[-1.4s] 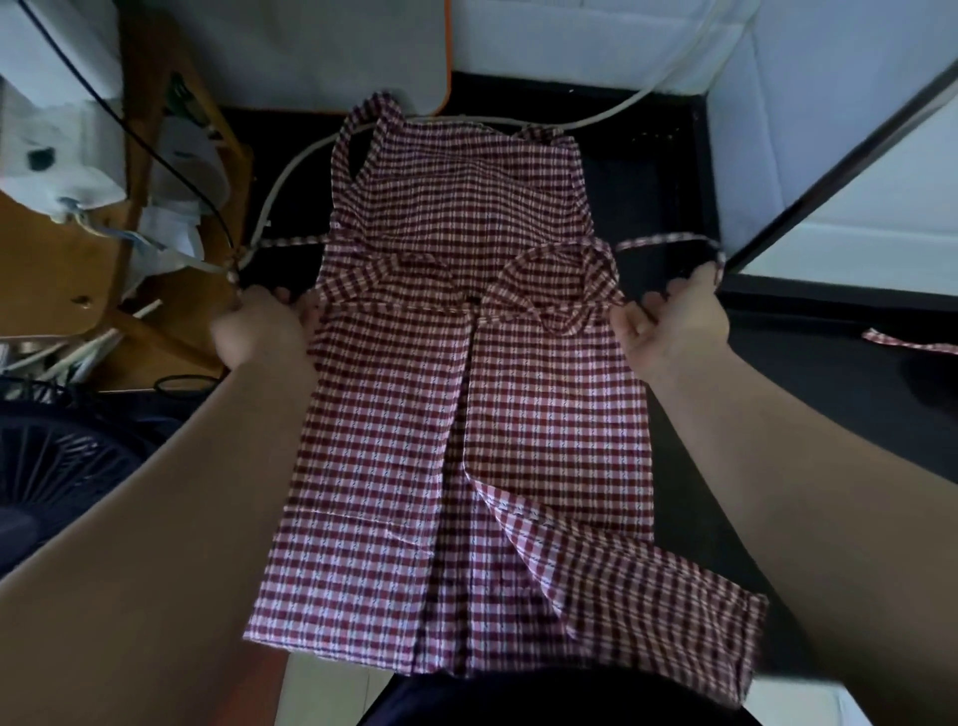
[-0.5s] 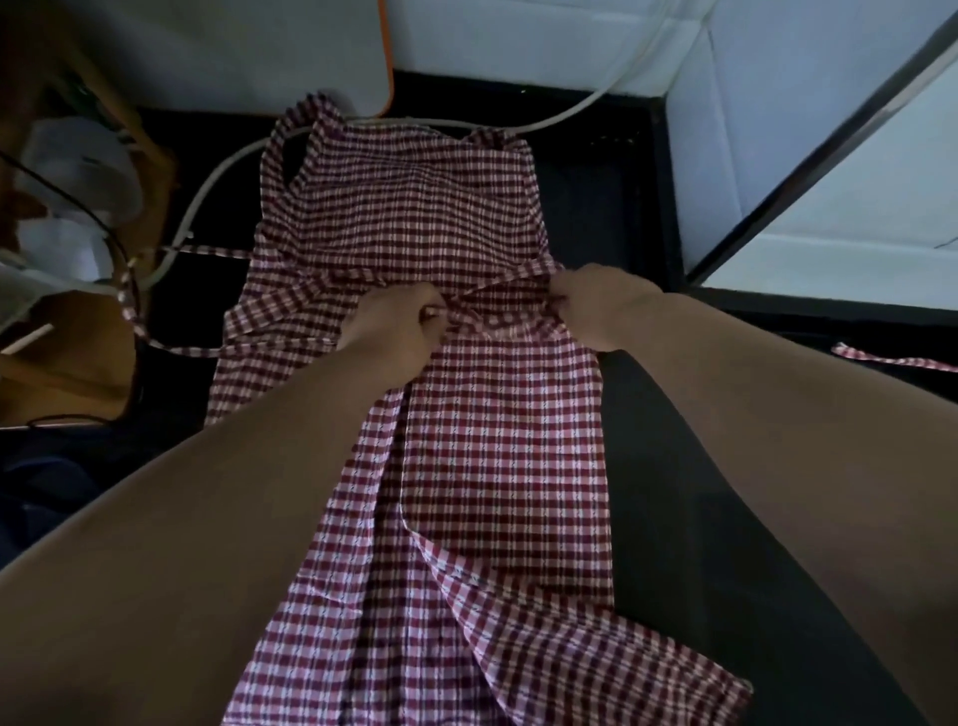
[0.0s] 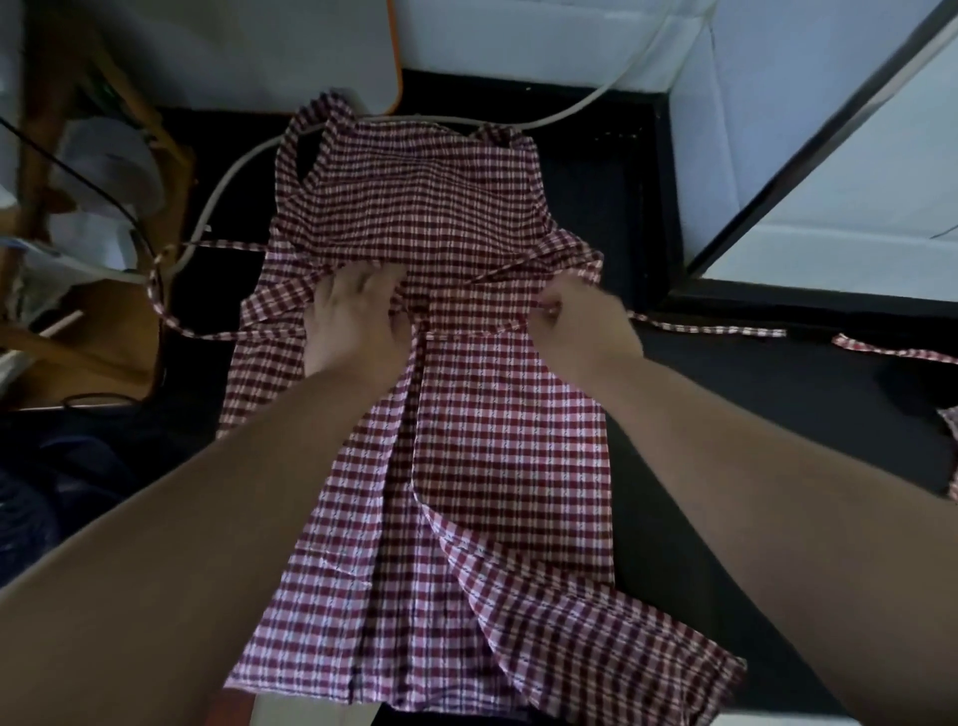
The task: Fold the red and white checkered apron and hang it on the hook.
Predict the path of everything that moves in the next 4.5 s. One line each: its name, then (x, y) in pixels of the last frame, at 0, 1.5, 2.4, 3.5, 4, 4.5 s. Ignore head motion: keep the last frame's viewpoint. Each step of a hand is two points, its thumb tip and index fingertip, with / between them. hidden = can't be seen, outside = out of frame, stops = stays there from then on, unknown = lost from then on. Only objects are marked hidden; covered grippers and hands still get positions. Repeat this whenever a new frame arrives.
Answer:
red and white checkered apron: (442, 404) (479, 496) (460, 412) (469, 447) (470, 487) (484, 480)
left hand: (403, 303)/(396, 256) (433, 557)/(438, 588) (415, 516)/(440, 435) (488, 621)/(464, 536) (427, 706)/(432, 618) (487, 714)/(471, 620)
right hand: (542, 302)/(542, 291) (528, 640)/(538, 638) (528, 534)/(504, 486) (610, 642)/(611, 565) (605, 699)/(579, 675) (563, 725)/(544, 630)

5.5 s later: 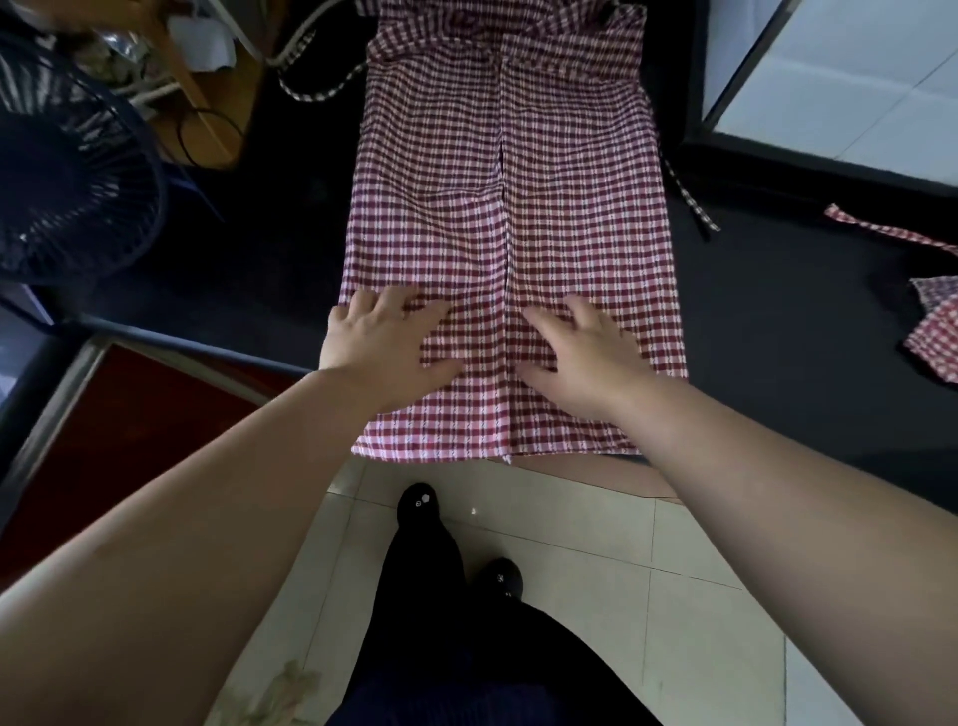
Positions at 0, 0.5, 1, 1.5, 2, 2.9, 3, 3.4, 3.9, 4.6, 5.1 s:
red and white checkered apron: (509, 222) (505, 202) (509, 226) (508, 219) (505, 194) (502, 194) (508, 191) (501, 195) (504, 196) (501, 148) (491, 145)
left hand: (459, 354)/(441, 295) (460, 312)/(428, 222) (495, 443)/(472, 376) (455, 427)/(456, 389) (457, 340)/(450, 340) (449, 352)/(427, 316) (436, 376)/(404, 290) (347, 315)/(332, 344) (377, 373)/(424, 325) (392, 293)/(398, 296) (349, 253)/(337, 272)
right hand: (513, 361)/(524, 301) (481, 320)/(501, 255) (507, 459)/(520, 355) (530, 412)/(548, 422) (517, 341)/(531, 352) (480, 351)/(476, 328) (479, 351)/(474, 322) (476, 349)/(470, 319) (491, 396)/(484, 316) (573, 331)/(548, 299) (601, 301)/(598, 301)

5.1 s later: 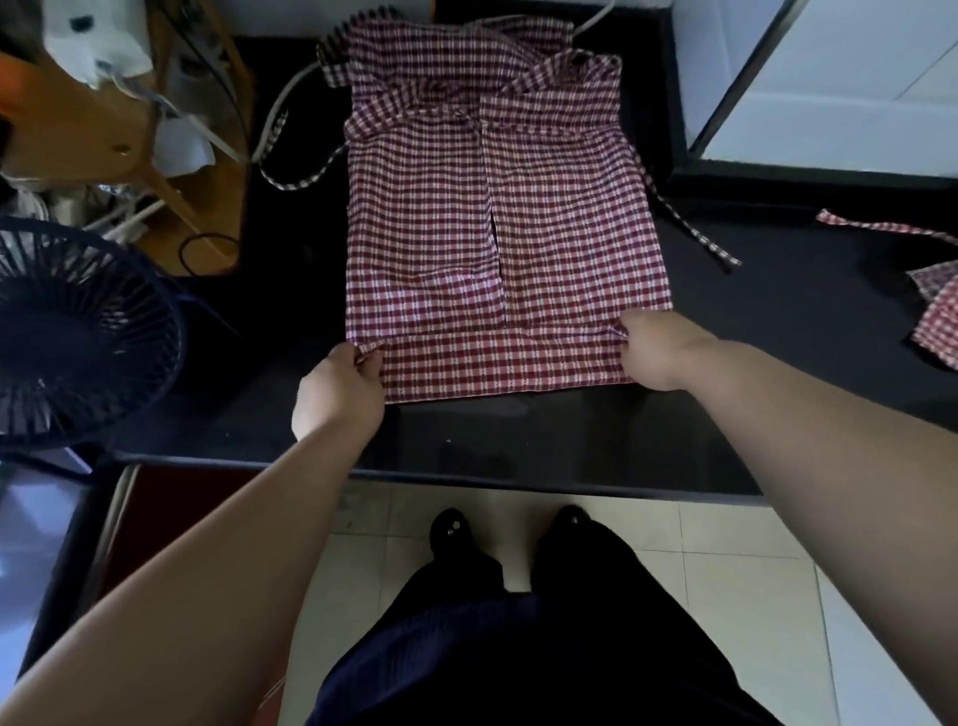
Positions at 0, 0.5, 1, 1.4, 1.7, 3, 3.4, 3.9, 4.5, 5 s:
red and white checkered apron: (494, 217) (506, 216) (509, 214) (510, 205) (504, 211) (502, 173) (499, 159) (496, 161) (490, 191) (505, 247)
left hand: (370, 344)/(360, 361) (373, 348)/(345, 360) (468, 403)/(427, 340) (398, 373)/(414, 357) (390, 333)/(385, 336) (464, 316)/(423, 297) (411, 279)/(413, 266) (400, 245)/(381, 252) (435, 342)/(450, 278) (450, 386)/(450, 382)
right hand: (623, 350)/(619, 348) (646, 335)/(651, 327) (582, 400)/(580, 331) (593, 376)/(592, 342) (627, 336)/(630, 321) (591, 289)/(602, 309) (586, 248)/(604, 262) (606, 238)/(622, 248) (560, 336)/(567, 285) (598, 349)/(640, 360)

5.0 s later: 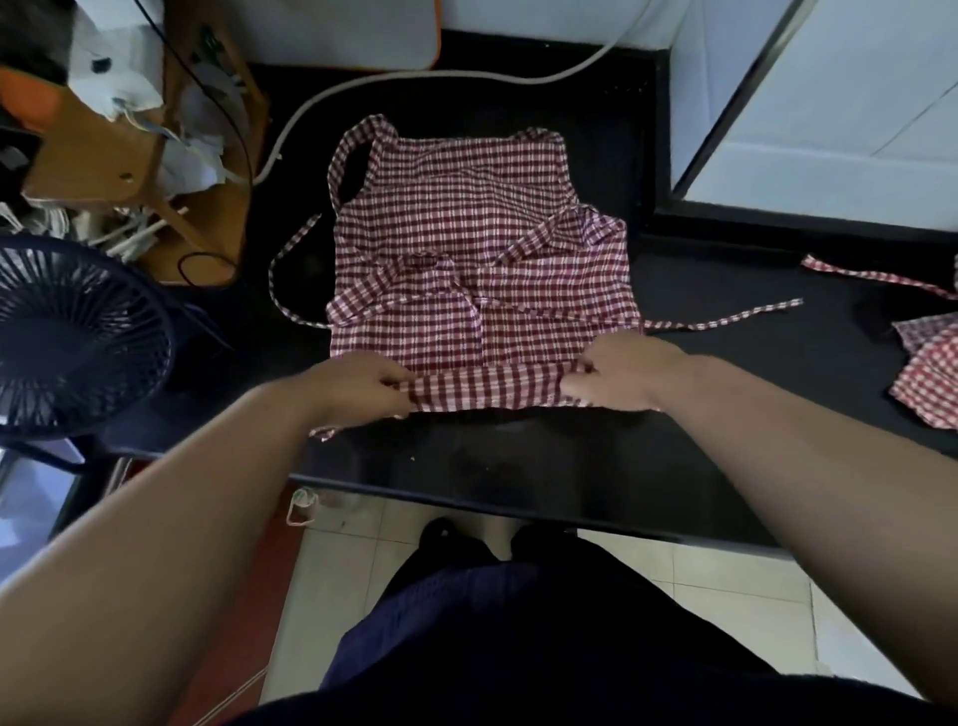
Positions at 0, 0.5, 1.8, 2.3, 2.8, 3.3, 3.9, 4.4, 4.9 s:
red and white checkered apron: (476, 278) (475, 280) (484, 323) (487, 328) (489, 327) (502, 331) (496, 327) stops
left hand: (415, 407)/(418, 402) (393, 355)/(403, 318) (368, 313)/(388, 316) (386, 332)/(415, 311) (385, 301)/(399, 272) (388, 251)/(410, 285) (339, 196)/(353, 204) (398, 279)/(412, 289) (385, 221)/(401, 220)
right hand: (559, 381)/(598, 396) (558, 348)/(558, 306) (530, 264)/(555, 234) (538, 296)/(537, 289) (558, 266)/(570, 238) (544, 214)/(562, 256) (549, 235)/(575, 208) (465, 241)/(476, 196) (483, 210)/(480, 209)

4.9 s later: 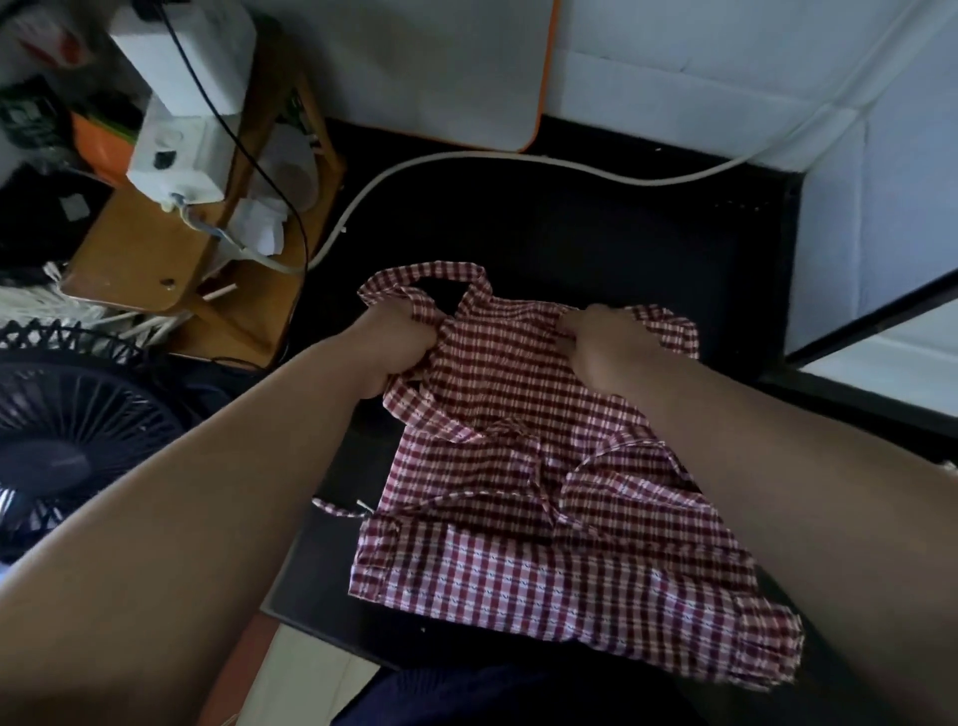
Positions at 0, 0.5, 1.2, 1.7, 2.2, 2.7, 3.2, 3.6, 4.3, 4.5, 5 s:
red and white checkered apron: (539, 479) (532, 470) (542, 476) (538, 484) (549, 469) (580, 459) (568, 463) (573, 477) (562, 466) stops
left hand: (442, 338)/(460, 338) (508, 243)/(520, 241) (553, 274)/(520, 302) (531, 288)/(541, 319) (484, 207)/(506, 223) (504, 221)/(522, 212) (478, 279)/(508, 298) (501, 183)/(503, 204) (455, 269)/(506, 248) (483, 290)/(493, 282) (539, 309)/(534, 309)
right hand: (554, 335)/(550, 325) (523, 375)/(510, 347) (600, 324)/(580, 330) (537, 346)/(606, 307) (713, 300)/(697, 304) (679, 252)/(675, 251) (609, 348)/(637, 406) (769, 215)/(735, 212) (683, 296)/(678, 295) (650, 342)/(657, 323) (593, 329)/(592, 327)

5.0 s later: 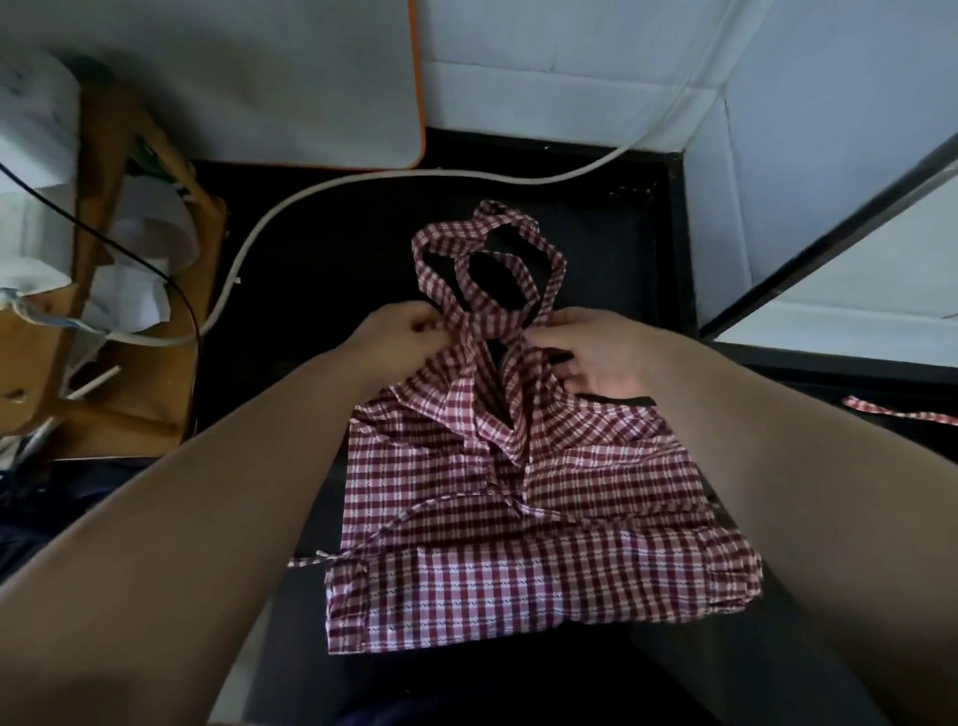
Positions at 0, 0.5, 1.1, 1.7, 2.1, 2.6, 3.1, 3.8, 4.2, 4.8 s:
red and white checkered apron: (516, 482) (513, 483) (527, 443) (512, 458) (493, 496) (502, 480) (503, 462) (503, 474) (502, 481) (508, 484)
left hand: (459, 331)/(456, 330) (442, 321)/(443, 316) (388, 272)/(359, 234) (443, 453)/(434, 396) (407, 474)/(396, 446) (412, 271)/(417, 274) (430, 170)/(448, 198) (425, 392)/(422, 363) (419, 527)/(408, 506) (334, 518)/(327, 489)
right hand: (517, 341)/(517, 337) (526, 366)/(505, 341) (589, 318)/(621, 218) (515, 437)/(533, 370) (499, 437)/(528, 399) (485, 277)/(527, 252) (508, 216)/(517, 209) (538, 398)/(539, 380) (537, 499)/(555, 493) (687, 510)/(701, 448)

